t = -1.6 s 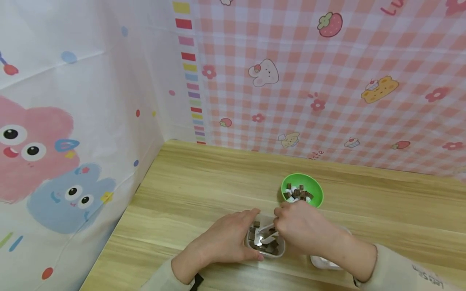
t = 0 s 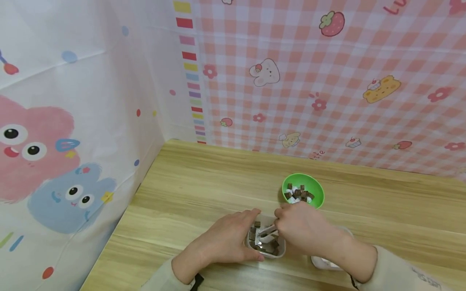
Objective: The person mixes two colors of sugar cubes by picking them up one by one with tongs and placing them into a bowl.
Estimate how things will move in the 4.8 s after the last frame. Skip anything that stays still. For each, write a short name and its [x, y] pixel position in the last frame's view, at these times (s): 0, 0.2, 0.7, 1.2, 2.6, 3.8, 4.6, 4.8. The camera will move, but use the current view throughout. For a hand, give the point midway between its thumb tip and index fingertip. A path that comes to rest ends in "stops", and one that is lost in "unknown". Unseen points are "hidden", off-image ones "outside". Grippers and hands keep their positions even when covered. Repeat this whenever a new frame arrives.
white tongs: [273, 230] [275, 227] [300, 193] [323, 185] [286, 221] hidden [286, 213] [297, 198]
brown sugar cube: [262, 235] [262, 231] [280, 192] hidden hidden hidden hidden hidden
brown sugar cube: hidden hidden hidden hidden hidden hidden [267, 218] [277, 202]
right hand: [282, 224] [282, 224] [303, 192] [320, 183] [289, 218] [277, 230] [291, 214] [300, 199]

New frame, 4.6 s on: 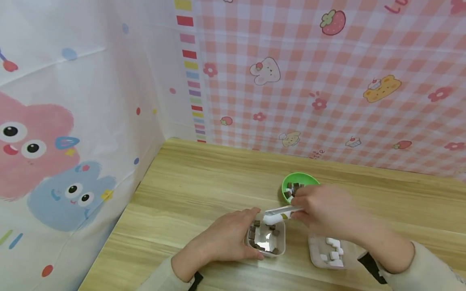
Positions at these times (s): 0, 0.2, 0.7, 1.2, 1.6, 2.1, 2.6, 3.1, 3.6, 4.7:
white tongs: [285, 213] [297, 198] [324, 183] [322, 185] [307, 195] [291, 213] [277, 231] [272, 235] [272, 235] [318, 190]
brown sugar cube: [267, 217] [276, 201] hidden hidden hidden hidden hidden hidden hidden hidden
brown sugar cube: hidden hidden hidden hidden hidden hidden hidden hidden [256, 240] [296, 184]
right hand: [290, 213] [300, 198] [327, 185] [323, 185] [313, 194] [295, 211] [282, 228] [279, 235] [279, 233] [322, 194]

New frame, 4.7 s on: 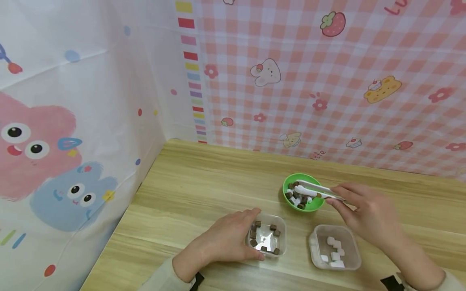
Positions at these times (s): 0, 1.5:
white tongs: [318, 191] [377, 200]
right hand: [323, 194] [373, 202]

